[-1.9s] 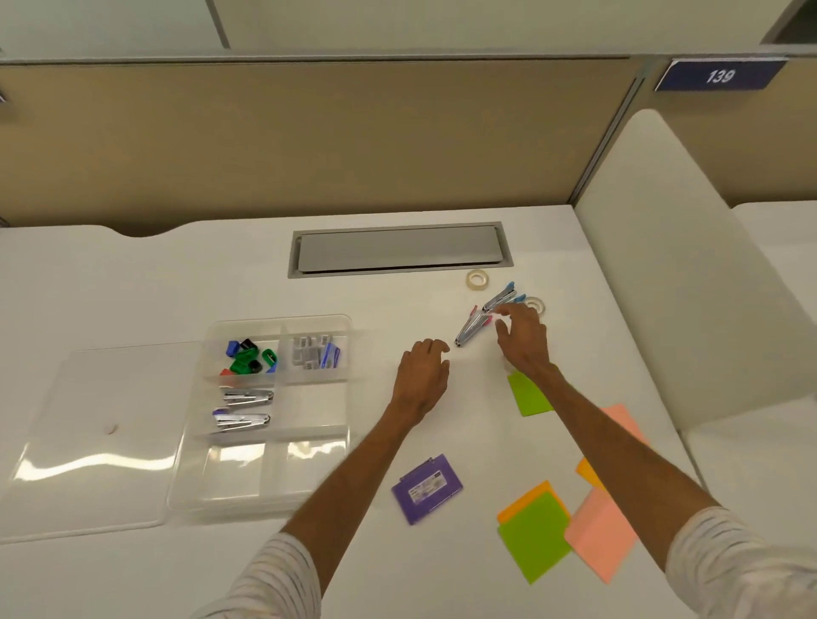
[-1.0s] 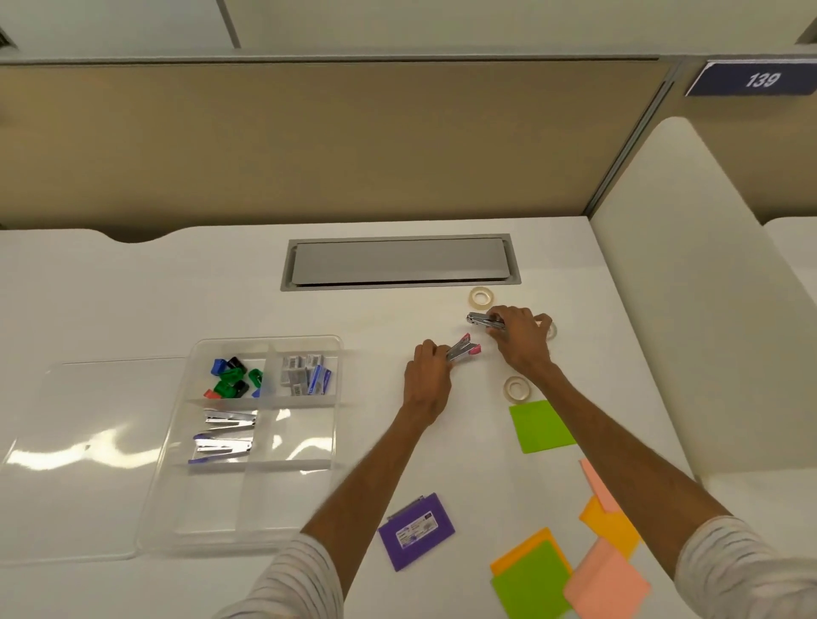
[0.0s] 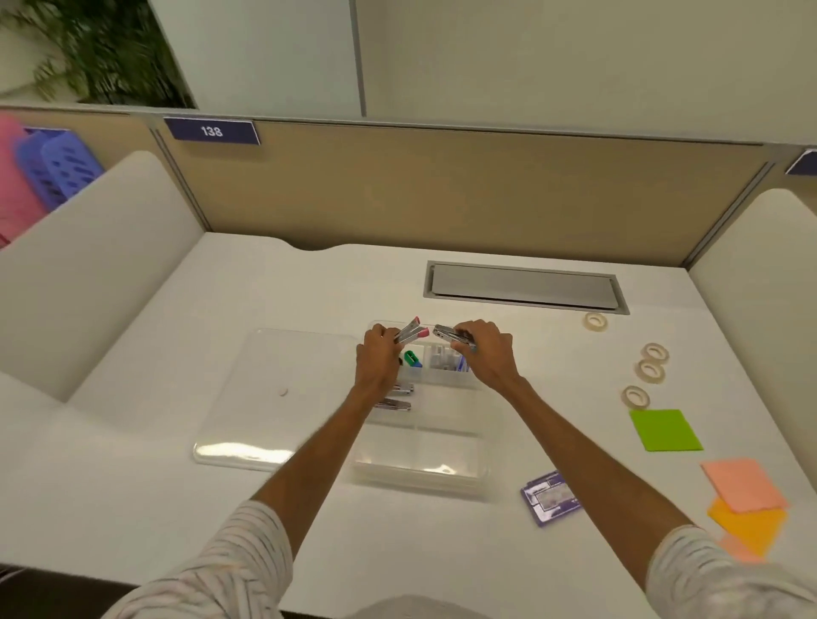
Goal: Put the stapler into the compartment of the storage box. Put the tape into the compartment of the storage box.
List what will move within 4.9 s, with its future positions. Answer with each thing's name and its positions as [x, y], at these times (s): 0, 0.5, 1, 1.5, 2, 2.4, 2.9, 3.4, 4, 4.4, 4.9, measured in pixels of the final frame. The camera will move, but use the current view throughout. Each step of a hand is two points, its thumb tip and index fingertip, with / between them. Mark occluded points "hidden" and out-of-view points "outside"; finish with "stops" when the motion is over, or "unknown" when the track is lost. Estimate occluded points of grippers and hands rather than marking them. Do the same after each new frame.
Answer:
silver stapler with pink tip: [411, 332] [348, 344] [357, 368] [392, 394] [382, 404] stops
silver stapler with blue tip: [452, 336] [392, 361] [381, 383] [388, 383] stops
small tape roll: [636, 397] [636, 397] [636, 397] [636, 397] [636, 397] [636, 397] [636, 397] [636, 397] [634, 396] [595, 368] [519, 344]
small tape roll: [650, 370] [650, 370] [650, 370] [650, 370] [650, 370] [650, 370] [650, 370] [650, 370] [647, 371] [625, 359] [554, 343]
left hand: [394, 343]/[397, 336] [329, 360]/[331, 352] [338, 376]/[342, 370] [371, 401]/[376, 378] [419, 396]/[427, 386] [477, 407]/[483, 401] [548, 407]/[553, 401] [637, 412]/[624, 380] [640, 405]/[629, 387] [607, 378]/[592, 357] [530, 354]/[516, 331]
right hand: [455, 340]/[457, 332] [391, 370]/[397, 354] [383, 378]/[389, 358] [430, 378]/[424, 373] [469, 390]/[462, 383] [538, 415]/[528, 407] [618, 417]/[608, 406] [664, 394]/[654, 382] [641, 379]/[652, 360] [618, 369]/[635, 348] [547, 355]/[563, 331]

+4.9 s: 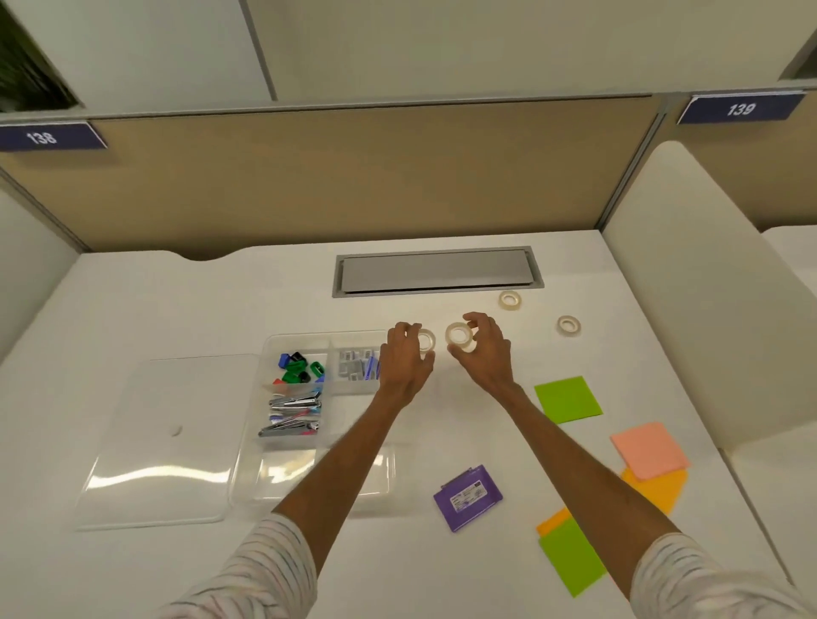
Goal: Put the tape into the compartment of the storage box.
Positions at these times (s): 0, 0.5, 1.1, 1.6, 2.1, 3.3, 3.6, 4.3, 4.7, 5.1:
small tape roll: [424, 341] [351, 387] [343, 406] stops
small tape roll: [460, 334] [378, 376] [372, 396] [373, 405] stops
small tape roll: [568, 325] [568, 325] [568, 325] [568, 325] [568, 325] [558, 330] [520, 338] [395, 357] [373, 383] [376, 416]
small tape roll: [509, 300] [509, 300] [509, 300] [509, 300] [509, 300] [512, 325] [486, 327] [361, 365] [341, 393] [343, 403]
left hand: [432, 352]/[418, 329] [359, 398]/[342, 366] [340, 409]/[333, 378] [352, 404]/[353, 378] [425, 361]/[431, 346] [514, 332]/[509, 325] [490, 333]/[482, 331] [367, 375]/[352, 352] [347, 408]/[328, 384] [358, 406]/[345, 383]
right hand: [451, 349]/[466, 322] [364, 390]/[379, 360] [362, 413]/[370, 387] [387, 395]/[394, 376] [475, 359]/[483, 351] [547, 336]/[566, 326] [509, 348]/[525, 334] [384, 373]/[400, 352] [360, 401]/[376, 375] [389, 404]/[411, 380]

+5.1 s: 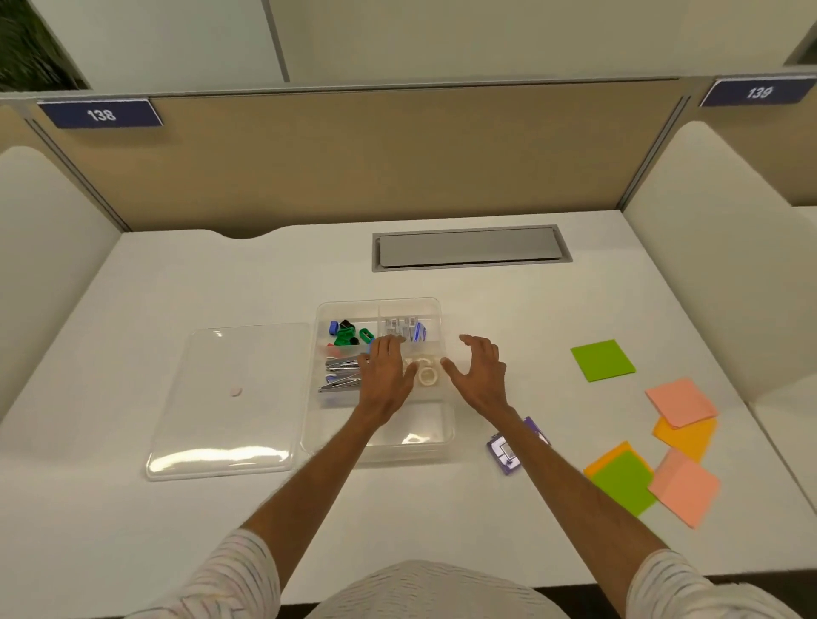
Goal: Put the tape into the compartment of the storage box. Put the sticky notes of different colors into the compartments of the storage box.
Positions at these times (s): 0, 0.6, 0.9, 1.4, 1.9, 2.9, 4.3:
green sticky note pad: [603, 360] [603, 360] [603, 360] [609, 358] [605, 360] [613, 377] [485, 332]
pink sticky note pad: [680, 402] [680, 402] [680, 402] [675, 397] [676, 398] [677, 390] [558, 340]
left hand: [416, 362]/[401, 343] [503, 378]/[505, 365] [555, 383]/[557, 374] [602, 372]/[592, 349] [609, 379]/[584, 349] [616, 401]/[594, 368] [475, 329]/[469, 328]
right hand: [444, 361]/[462, 340] [554, 394]/[566, 383] [623, 407]/[638, 395] [671, 407]/[705, 399] [665, 404]/[708, 399] [662, 400]/[700, 381] [567, 348]/[566, 341]

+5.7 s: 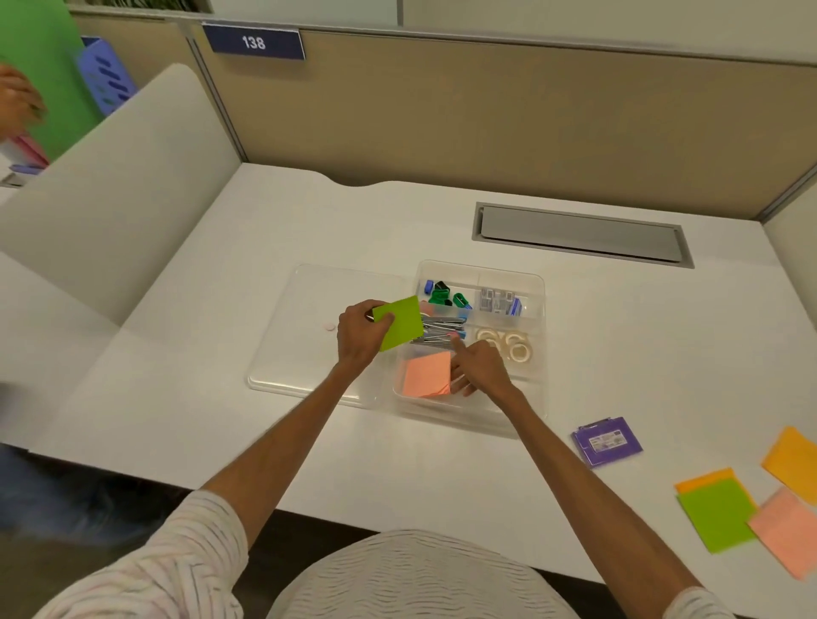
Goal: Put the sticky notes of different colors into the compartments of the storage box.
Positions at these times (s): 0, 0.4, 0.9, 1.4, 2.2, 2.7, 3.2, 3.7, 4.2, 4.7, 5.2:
green sticky note pad: [400, 323] [424, 348] [436, 380] [447, 388] stops
green sticky note pad: [719, 514] [719, 514] [719, 514] [719, 514] [719, 514] [728, 514] [727, 509] [725, 475] [611, 383] [492, 349] [434, 369]
pink sticky note pad: [788, 531] [788, 531] [788, 531] [788, 531] [788, 531] [778, 516] [775, 528] [763, 491] [678, 389] [554, 343] [493, 335]
left hand: [390, 315]/[389, 307] [421, 336]/[422, 333] [430, 356]/[431, 356] [434, 357]/[440, 348] [603, 419]/[604, 415] [740, 543]/[706, 490] [730, 548]/[701, 485] [736, 486]/[709, 492] [601, 391]/[586, 384] [475, 351]/[472, 342] [416, 365]/[414, 351]
right hand: [452, 337]/[451, 372] [449, 340]/[452, 332] [455, 364]/[451, 361] [467, 367]/[461, 356] [672, 443]/[660, 430] [761, 533]/[801, 511] [768, 540]/outside [802, 474]/[797, 488] [722, 392]/[713, 388] [587, 349]/[581, 344] [524, 334]/[520, 334]

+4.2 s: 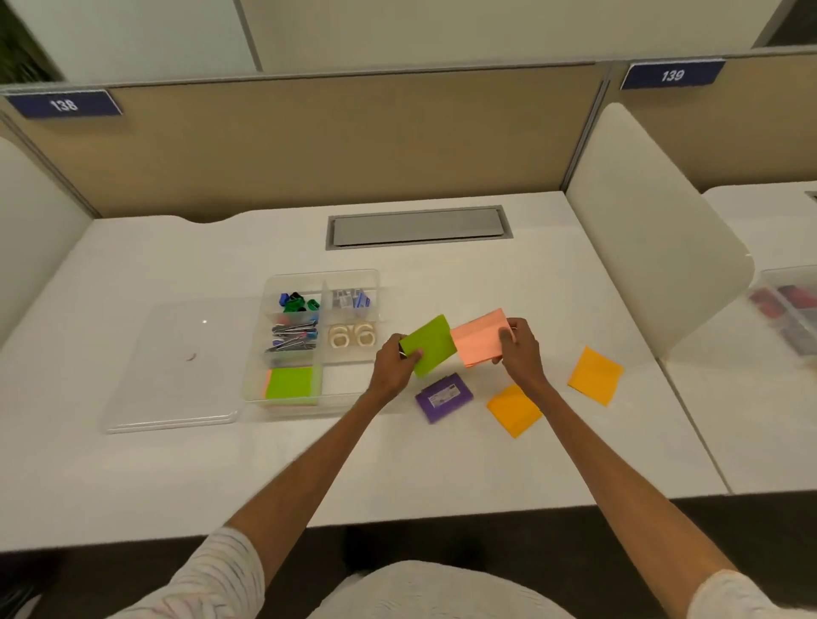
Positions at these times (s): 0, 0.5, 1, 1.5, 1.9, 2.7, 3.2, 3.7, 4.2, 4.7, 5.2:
green sticky note pad: [429, 345] [324, 339] [279, 369] [289, 380] [303, 383] [303, 383] [303, 383] hidden hidden hidden hidden
pink sticky note pad: [481, 337] [380, 322] [331, 328] [325, 339] [318, 344] [287, 383] stops
orange sticky note pad: [595, 375] [595, 375] [595, 375] [595, 375] [595, 375] [595, 375] [595, 375] [595, 375] [593, 373] [587, 374] [577, 392]
left hand: [418, 353]/[409, 350] [304, 344]/[308, 338] [259, 370]/[259, 358] [272, 379]/[275, 365] [263, 348]/[269, 348] [267, 346]/[269, 342] [375, 357]/[374, 352] [495, 395]/[483, 376] [532, 427]/[503, 390] [529, 430]/[498, 385] [527, 439]/[494, 385]
right hand: [504, 330]/[504, 329] [401, 321]/[400, 318] [350, 320]/[351, 321] [344, 328]/[343, 330] [335, 332]/[334, 332] [300, 361]/[316, 376] [421, 361]/[430, 373] [545, 391]/[557, 383] [576, 399]/[618, 372] [575, 399]/[611, 368] [567, 411]/[596, 391]

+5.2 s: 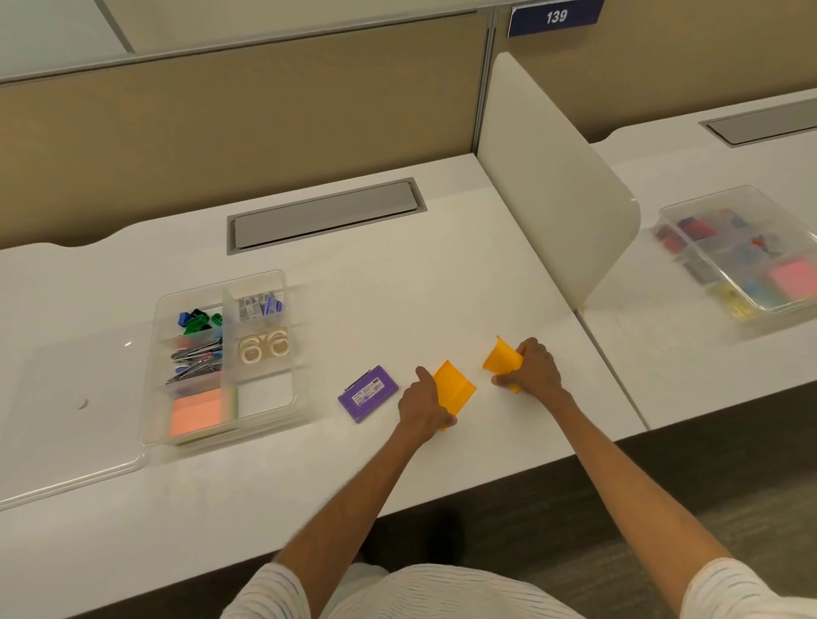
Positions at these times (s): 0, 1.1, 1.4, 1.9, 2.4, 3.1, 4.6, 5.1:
orange sticky note pad: [453, 388] [436, 392] [430, 382] [370, 356] [220, 368] [62, 420] [183, 394] [191, 408]
orange sticky note pad: [503, 360] [489, 360] [486, 343] [421, 332] [299, 344] [166, 405] [181, 427] hidden
left hand: [457, 419]/[419, 370] [438, 398]/[421, 385] [430, 386]/[417, 381] [367, 366]/[363, 361] [211, 374]/[206, 372] [29, 419]/[45, 437] [142, 382]/[141, 376] [152, 402]/[153, 388]
right hand: [493, 382]/[520, 356] [499, 364]/[507, 355] [492, 357]/[494, 349] [429, 330]/[431, 327] [309, 334]/[310, 314] [174, 386]/[166, 380] [203, 374]/[207, 372] [204, 395]/[209, 385]

